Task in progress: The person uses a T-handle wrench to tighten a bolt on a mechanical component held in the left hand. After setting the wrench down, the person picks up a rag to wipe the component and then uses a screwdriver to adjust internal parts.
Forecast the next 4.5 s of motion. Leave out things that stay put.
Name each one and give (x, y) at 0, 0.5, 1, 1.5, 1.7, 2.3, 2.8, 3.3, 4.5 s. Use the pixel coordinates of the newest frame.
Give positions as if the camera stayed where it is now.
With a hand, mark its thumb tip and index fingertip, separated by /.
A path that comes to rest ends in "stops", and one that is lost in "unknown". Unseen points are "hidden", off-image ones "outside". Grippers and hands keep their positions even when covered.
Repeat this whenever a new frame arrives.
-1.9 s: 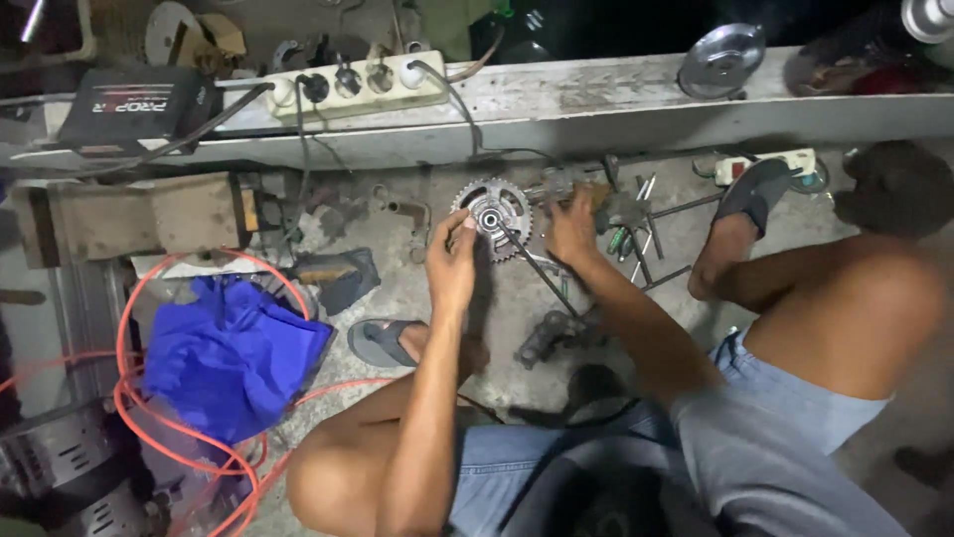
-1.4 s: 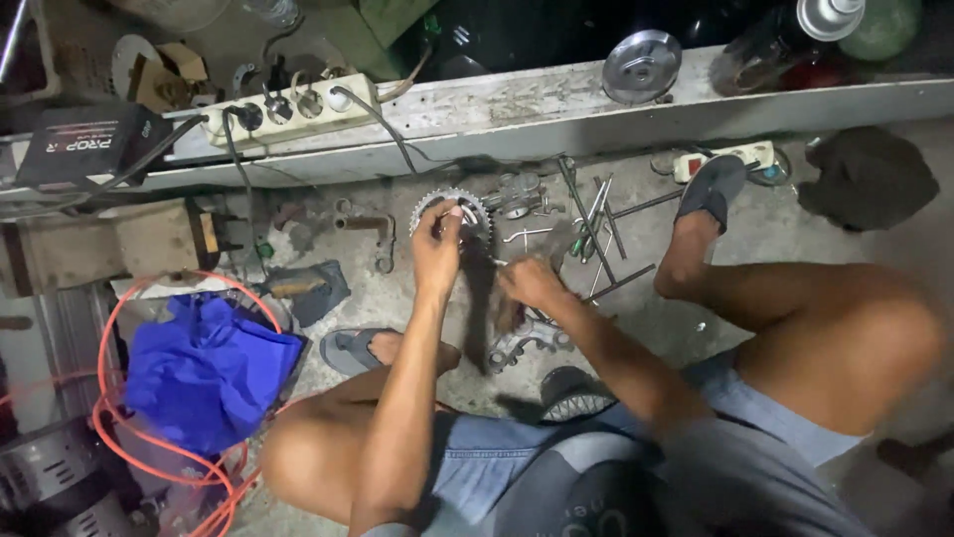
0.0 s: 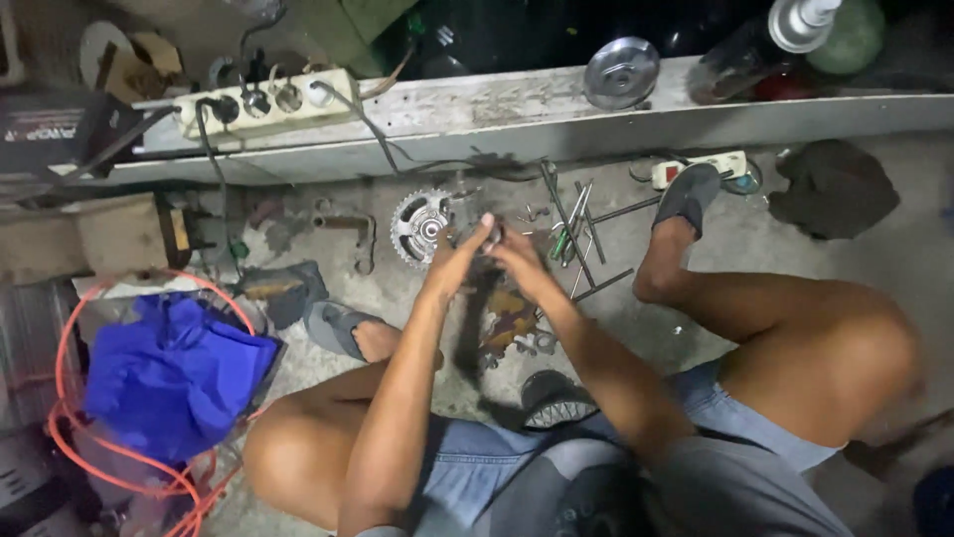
grey metal carburetor body: (471, 227) (467, 223) (477, 217) (476, 213) (456, 212) (464, 226) (468, 211) (452, 212) (477, 264)
green-handled screwdriver: hidden hidden (549, 191) (549, 191) (549, 191) (549, 191) (549, 191) (542, 191) (543, 243)
stubby dark green-handled tool: (562, 242) hidden hidden hidden (519, 214) (499, 251) (499, 251) (499, 251) hidden
left hand: (493, 218)/(452, 229) (477, 211)/(455, 213) (497, 235)/(457, 196) (499, 229)/(451, 181) (476, 214)/(428, 195) (481, 235)/(437, 209) (485, 218)/(443, 195) (466, 217)/(428, 196) (510, 284)/(464, 221)
right hand: (478, 246)/(478, 227) (548, 256)/(549, 254) (570, 251)/(574, 247) (552, 239)/(558, 239) (542, 213)/(554, 208) (560, 247)/(563, 235) (551, 224)/(554, 215) (525, 210)/(529, 203) (515, 251)/(521, 233)

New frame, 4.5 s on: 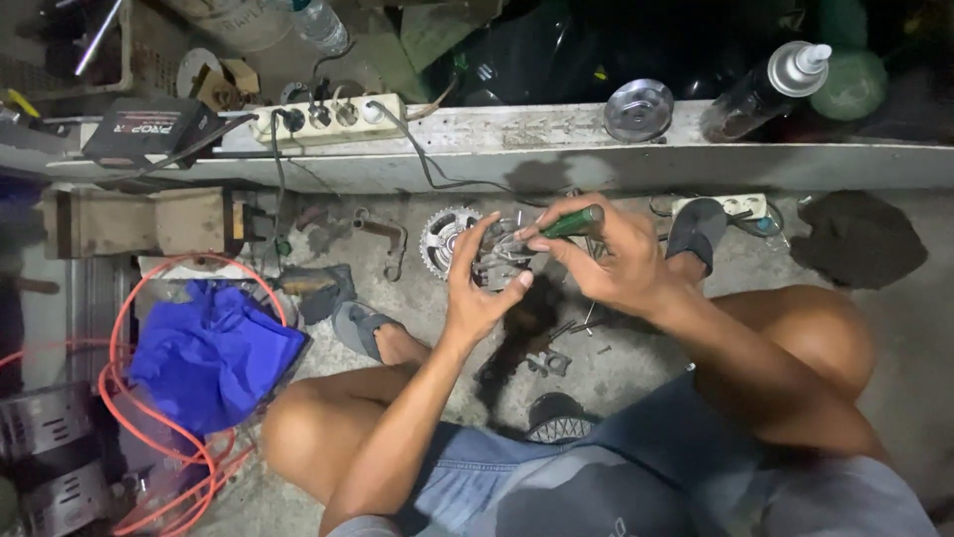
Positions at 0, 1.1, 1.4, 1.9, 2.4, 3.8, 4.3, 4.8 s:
grey metal carburetor body: (502, 257) (498, 253) (499, 248) (509, 251) (517, 255) stops
green-handled screwdriver: (560, 227) (557, 211) (554, 202) (566, 199) (560, 205) (544, 219) (547, 216) (557, 210)
left hand: (531, 278)/(494, 218) (526, 270)/(490, 215) (527, 267)/(488, 214) (536, 271)/(497, 221) (541, 278)/(503, 229) stops
right hand: (536, 234)/(542, 216) (529, 218)/(539, 203) (562, 191)/(542, 189) (552, 189)/(560, 163) (540, 208)/(536, 183) (542, 222)/(531, 195) (540, 217)/(529, 184) (537, 211)/(542, 180)

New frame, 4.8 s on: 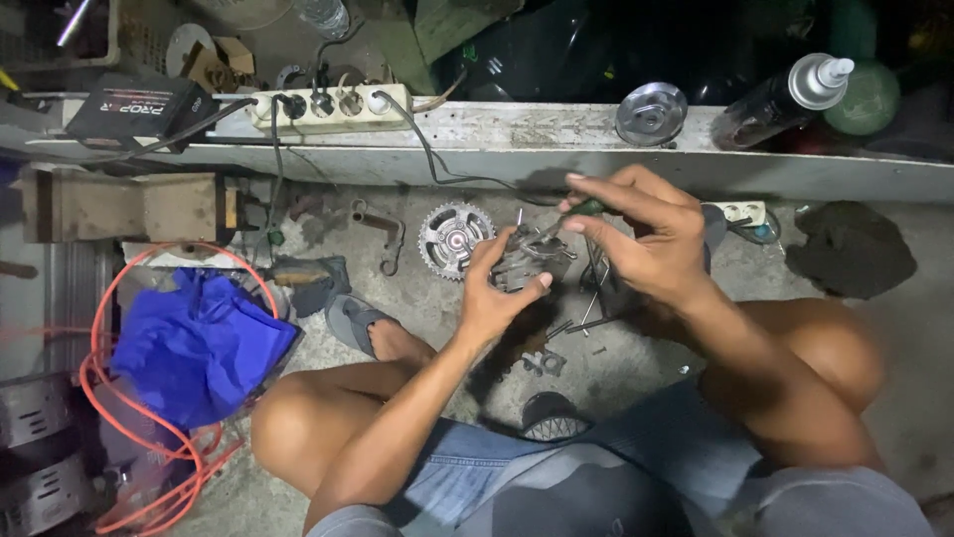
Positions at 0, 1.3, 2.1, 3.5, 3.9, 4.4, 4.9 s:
right hand: (555, 214)/(562, 182) (566, 222)/(574, 192) stops

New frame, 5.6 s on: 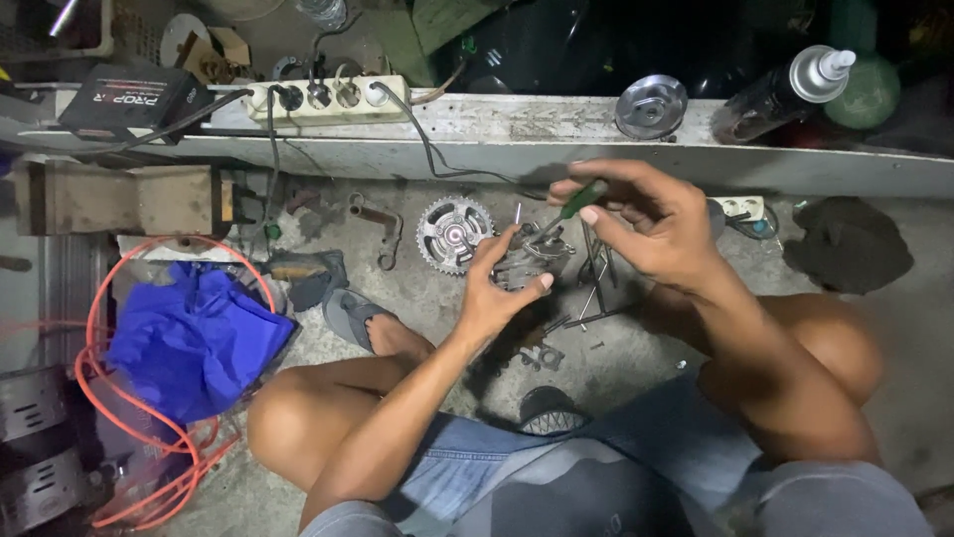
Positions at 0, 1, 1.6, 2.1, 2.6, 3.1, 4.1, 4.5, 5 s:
green-handled screwdriver: (577, 204) (573, 209) (574, 208) (575, 208) (617, 180) (643, 191) (602, 273) (596, 276) (590, 284)
throttle slide with coil spring: hidden hidden hidden hidden (554, 259) (534, 280) (551, 268) (547, 271) (544, 275)
right hand: (577, 209)/(571, 161) (582, 208)/(586, 144) (581, 214)/(583, 156) (587, 209)/(584, 163) (634, 172)/(630, 122) (612, 206)/(602, 169) (556, 281)/(552, 259) (551, 282)/(547, 265) (552, 288)/(546, 273)

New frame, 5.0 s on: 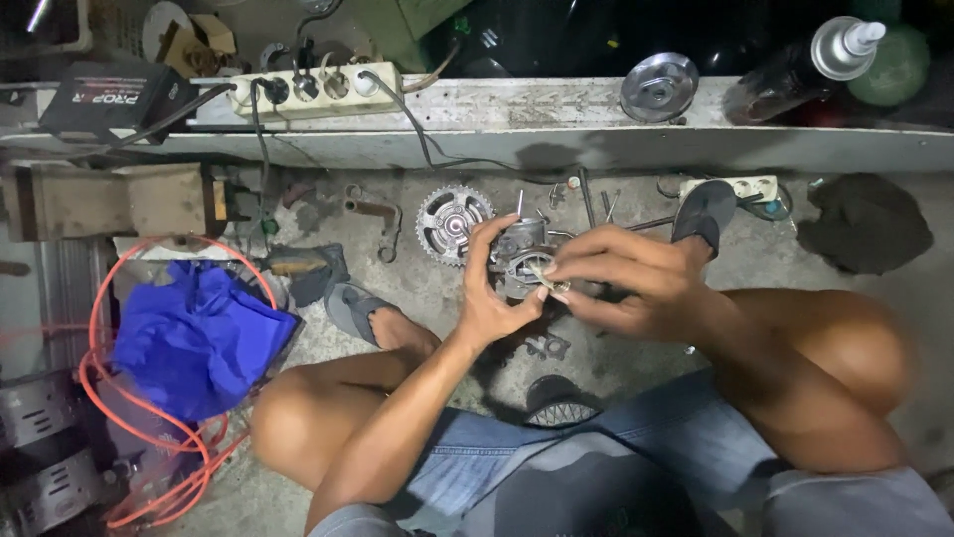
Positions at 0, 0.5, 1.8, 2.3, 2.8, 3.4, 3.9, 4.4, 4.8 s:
green-handled screwdriver: (596, 288) (599, 287) (607, 295) (620, 282) (606, 264) (594, 246) (595, 234) (620, 237) (621, 225)
throttle slide with coil spring: (547, 279) (547, 276) (555, 276) (559, 273) (560, 265) (573, 241) (569, 241) (607, 241) (564, 282)
right hand: (555, 292)/(548, 277) (557, 290)/(551, 274) (563, 295)/(559, 278) (568, 292)/(556, 263) (552, 272)/(537, 253) (559, 268)/(562, 229) (567, 235)/(580, 254) (616, 232)/(577, 244) (546, 282)/(535, 267)

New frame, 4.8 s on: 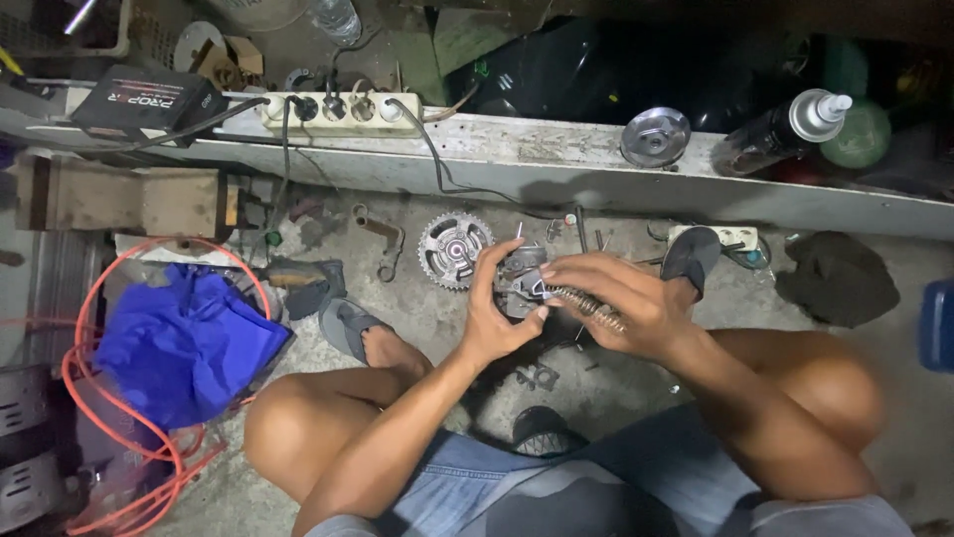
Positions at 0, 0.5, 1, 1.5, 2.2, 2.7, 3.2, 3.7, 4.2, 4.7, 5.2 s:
grey metal carburetor body: (523, 282) (526, 283) (564, 283) (564, 284) (565, 288) (567, 288) (558, 282) (541, 290) (539, 284) stops
green-handled screwdriver: (618, 253) (620, 240) (622, 226) (625, 229) (627, 228) (650, 214) (658, 238) (638, 318) (614, 323) (602, 322) hidden
throttle slide with coil spring: (566, 297) (562, 270) (592, 220) (602, 220) (596, 230) (604, 229) (597, 246) (572, 304) (556, 301) (545, 300) (545, 298)
left hand: (546, 310)/(518, 242) (553, 307)/(528, 241) (551, 314)/(547, 258) (545, 309)/(552, 254) (546, 312)/(552, 251) (549, 315)/(546, 256) (554, 328)/(543, 250) (537, 323)/(517, 271) stops
right hand: (550, 296)/(541, 281) (554, 277)/(551, 257) (574, 234)/(597, 230) (581, 231)/(588, 227) (584, 246)/(588, 218) (601, 219)/(613, 193) (604, 238)/(617, 208) (591, 312)/(585, 293) (583, 312)/(561, 307) (572, 310)/(553, 309) (585, 317)/(560, 306)

